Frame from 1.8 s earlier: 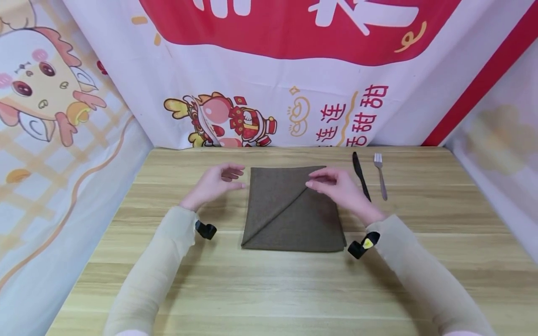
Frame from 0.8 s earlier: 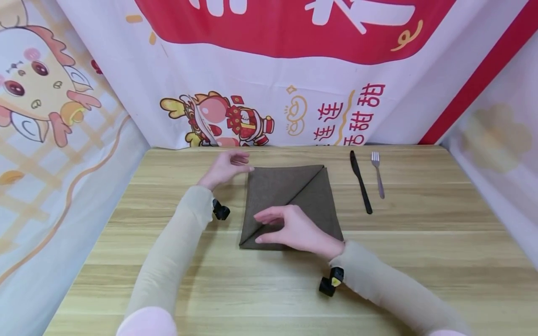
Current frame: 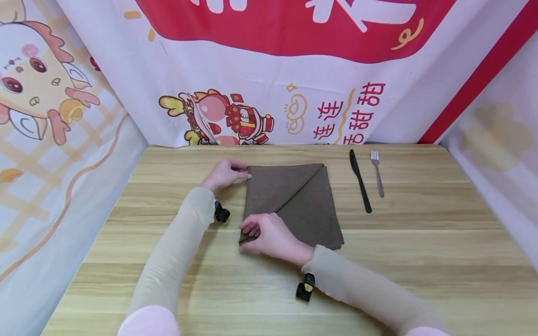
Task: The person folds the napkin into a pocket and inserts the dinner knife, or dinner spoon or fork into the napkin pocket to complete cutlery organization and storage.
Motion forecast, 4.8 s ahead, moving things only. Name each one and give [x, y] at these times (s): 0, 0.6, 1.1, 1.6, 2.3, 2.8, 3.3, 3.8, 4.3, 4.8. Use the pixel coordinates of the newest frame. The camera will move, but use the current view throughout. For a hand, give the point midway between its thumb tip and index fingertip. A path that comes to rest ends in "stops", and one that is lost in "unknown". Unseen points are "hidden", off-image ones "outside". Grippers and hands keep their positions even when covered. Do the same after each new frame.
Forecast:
brown cloth napkin: [288, 205] [289, 205] [290, 204] [292, 201] [287, 197] [273, 194] [248, 188] [198, 176] [218, 193] [242, 208]
left hand: [245, 171] [249, 171] [248, 172] [247, 169] [241, 162] [230, 159] [217, 147] [174, 118] [208, 126] [241, 138]
right hand: [236, 238] [238, 235] [241, 235] [249, 233] [255, 233] [253, 234] [238, 229] [201, 215] [234, 215] [268, 223]

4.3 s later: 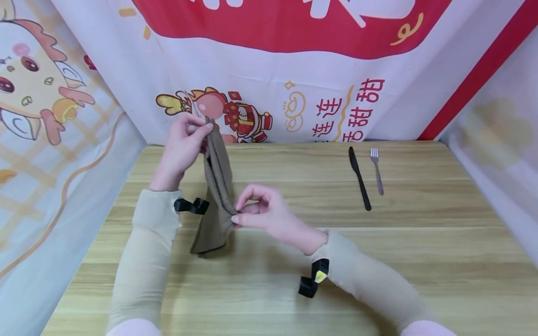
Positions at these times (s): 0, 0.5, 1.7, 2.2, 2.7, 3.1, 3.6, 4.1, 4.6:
brown cloth napkin: [216, 193] [241, 207] [271, 202] [274, 202] [271, 203] [271, 203] [272, 203] stops
left hand: [205, 124] [239, 136] [288, 158] [282, 161] [246, 173] [236, 204] [230, 238] stops
right hand: [233, 215] [267, 222] [313, 223] [316, 222] [312, 217] [311, 212] [311, 224] [317, 222] [318, 223]

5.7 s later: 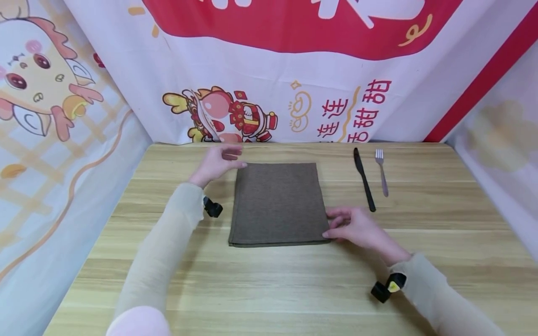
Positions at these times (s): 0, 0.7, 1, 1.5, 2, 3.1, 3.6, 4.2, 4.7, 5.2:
brown cloth napkin: [278, 203] [278, 204] [279, 204] [282, 203] [285, 200] [288, 197] stops
left hand: [241, 156] [243, 166] [243, 167] [239, 171] [234, 177] [235, 206] [239, 219] [239, 210] [250, 214] [256, 223]
right hand: [321, 224] [322, 231] [322, 231] [328, 222] [335, 202] [331, 171] [323, 165] [321, 164] [324, 175] [324, 191]

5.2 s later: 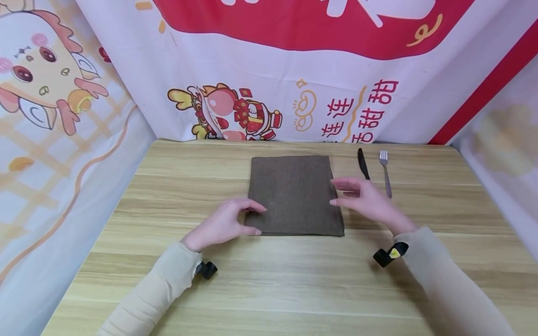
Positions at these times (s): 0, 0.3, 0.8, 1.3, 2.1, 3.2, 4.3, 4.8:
left hand: [259, 221] [258, 223] [256, 225] [256, 225] [256, 217] [255, 221] [248, 208] [246, 204]
right hand: [327, 190] [326, 206] [325, 222] [325, 223] [324, 234] [323, 214] [334, 219] [332, 210]

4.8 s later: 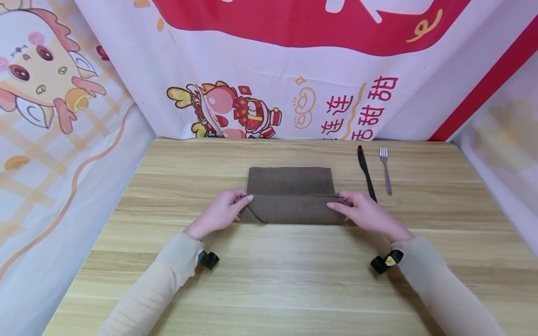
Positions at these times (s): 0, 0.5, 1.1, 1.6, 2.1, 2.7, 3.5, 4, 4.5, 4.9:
left hand: [245, 202] [248, 199] [242, 199] [243, 193] [238, 189] [245, 201] [245, 180] [251, 166] [256, 172] [257, 174]
right hand: [332, 207] [326, 202] [328, 201] [328, 198] [330, 194] [326, 204] [326, 188] [319, 173] stops

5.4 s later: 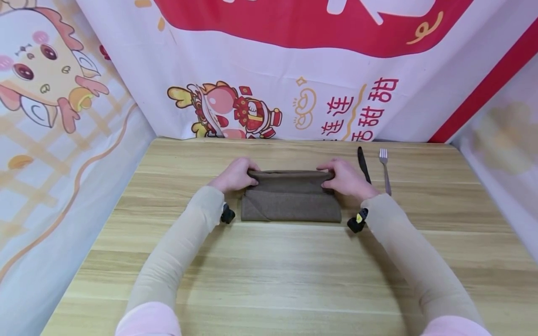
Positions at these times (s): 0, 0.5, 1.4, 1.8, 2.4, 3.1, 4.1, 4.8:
brown cloth napkin: [291, 195] [292, 197] [293, 203] [293, 208] [295, 204] [300, 193] stops
left hand: [257, 178] [252, 180] [257, 197] [254, 214] [255, 212] [260, 198] [264, 185] [258, 185]
right hand: [315, 177] [319, 182] [325, 197] [326, 215] [329, 214] [332, 201] [274, 193] [279, 184]

